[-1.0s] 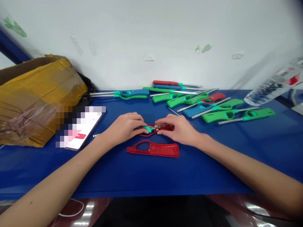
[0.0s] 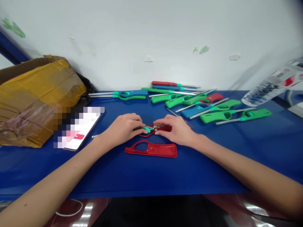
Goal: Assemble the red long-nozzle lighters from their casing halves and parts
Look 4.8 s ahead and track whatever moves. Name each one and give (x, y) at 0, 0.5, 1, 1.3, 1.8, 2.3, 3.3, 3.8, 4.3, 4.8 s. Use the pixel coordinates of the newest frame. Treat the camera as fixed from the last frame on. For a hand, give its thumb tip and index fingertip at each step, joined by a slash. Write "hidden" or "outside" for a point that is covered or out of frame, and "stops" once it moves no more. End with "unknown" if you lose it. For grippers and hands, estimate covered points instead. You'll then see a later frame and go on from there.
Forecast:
left hand: (147, 131)/(145, 128) (144, 131)/(147, 127) (142, 131)/(144, 123) (147, 131)/(146, 124) (145, 131)/(146, 126) (147, 131)/(146, 127) (141, 132)/(145, 125) (139, 125)/(139, 124) (140, 123)/(140, 124) (139, 126)/(142, 127)

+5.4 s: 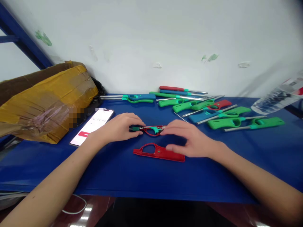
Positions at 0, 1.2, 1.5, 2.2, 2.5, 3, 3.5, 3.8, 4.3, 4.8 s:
red lighter casing half: (160, 153) (160, 146) stops
left hand: (141, 133)/(147, 127) (139, 130)/(143, 129) (140, 129)/(144, 128) (136, 129)/(142, 126) (138, 129)/(145, 127) (139, 129)/(146, 128) (138, 127)/(145, 128) (138, 128)/(144, 128) (142, 131)/(144, 128) (140, 131)/(146, 127)
right hand: (166, 148)/(161, 137) (164, 149)/(160, 146) (168, 131)/(162, 126) stops

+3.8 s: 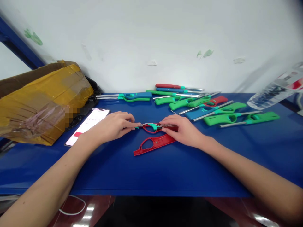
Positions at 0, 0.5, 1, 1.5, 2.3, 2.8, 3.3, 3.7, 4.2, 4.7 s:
red lighter casing half: (157, 143) (157, 143) (157, 143) (157, 143) (157, 143) (157, 143) (157, 143) (153, 149) (170, 115) (161, 126)
left hand: (134, 127)/(141, 127) (139, 130)/(141, 127) (137, 130)/(142, 126) (146, 132)/(151, 127) (147, 132)/(150, 127) (146, 134)/(150, 130) (145, 134)/(149, 131) (143, 135)/(147, 128) (137, 133)/(139, 130) (135, 132)/(138, 130)
right hand: (164, 129)/(158, 126) (163, 129)/(158, 126) (163, 129)/(158, 126) (163, 129)/(158, 126) (157, 127)/(152, 128) (157, 128)/(152, 129) (159, 132)/(154, 130) (160, 150)/(154, 148) (172, 114)/(166, 112) (163, 131)/(157, 120)

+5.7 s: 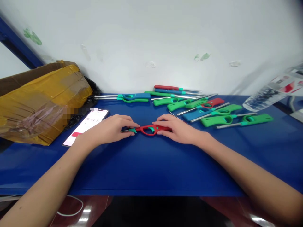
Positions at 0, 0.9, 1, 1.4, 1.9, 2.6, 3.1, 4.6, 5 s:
left hand: (135, 134)/(141, 128) (147, 134)/(151, 127) (148, 134)/(151, 128) (149, 134)/(151, 126) (149, 134)/(151, 128) (150, 135)/(150, 127) (149, 130)/(153, 124) (149, 133)/(148, 123) (148, 130)/(147, 126)
right hand: (158, 133)/(151, 127) (160, 131)/(152, 127) (160, 131)/(151, 127) (160, 130)/(152, 126) (160, 131)/(154, 128) (161, 132)/(156, 126) (159, 130)/(157, 123) (159, 131)/(159, 126) (160, 132)/(159, 126)

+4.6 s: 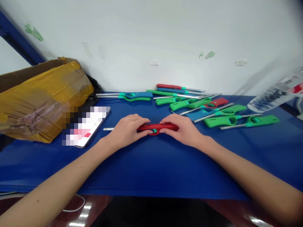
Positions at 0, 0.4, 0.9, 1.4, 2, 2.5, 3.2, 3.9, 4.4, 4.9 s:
left hand: (151, 132)/(150, 123) (149, 129)/(149, 125) (149, 128)/(150, 125) (150, 128)/(150, 124) (149, 132)/(152, 125) (149, 132)/(152, 126) (148, 133)/(151, 125) (149, 133)/(151, 125) (155, 131)/(156, 125) (154, 132)/(157, 124)
right hand: (161, 131)/(161, 125) (162, 132)/(161, 126) (161, 130)/(159, 124) (162, 126)/(157, 122) (163, 131)/(155, 126) (163, 131)/(156, 127) (162, 131)/(155, 127) (163, 129)/(157, 123) (162, 130)/(158, 123) (160, 133)/(161, 126)

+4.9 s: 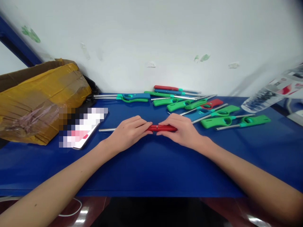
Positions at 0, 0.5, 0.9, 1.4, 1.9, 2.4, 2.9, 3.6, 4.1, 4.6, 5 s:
left hand: (151, 132)/(154, 125) (147, 130)/(151, 123) (146, 129)/(145, 120) (145, 130)/(143, 124) (148, 132)/(145, 130) (148, 133)/(146, 126) (146, 133)/(147, 126) (146, 127)/(149, 125) stops
right hand: (158, 134)/(159, 127) (163, 130)/(161, 125) (164, 127)/(162, 124) (163, 128)/(159, 122) (156, 131)/(154, 127) (157, 129)/(154, 127) (157, 131)/(155, 126) (157, 128)/(154, 125) stops

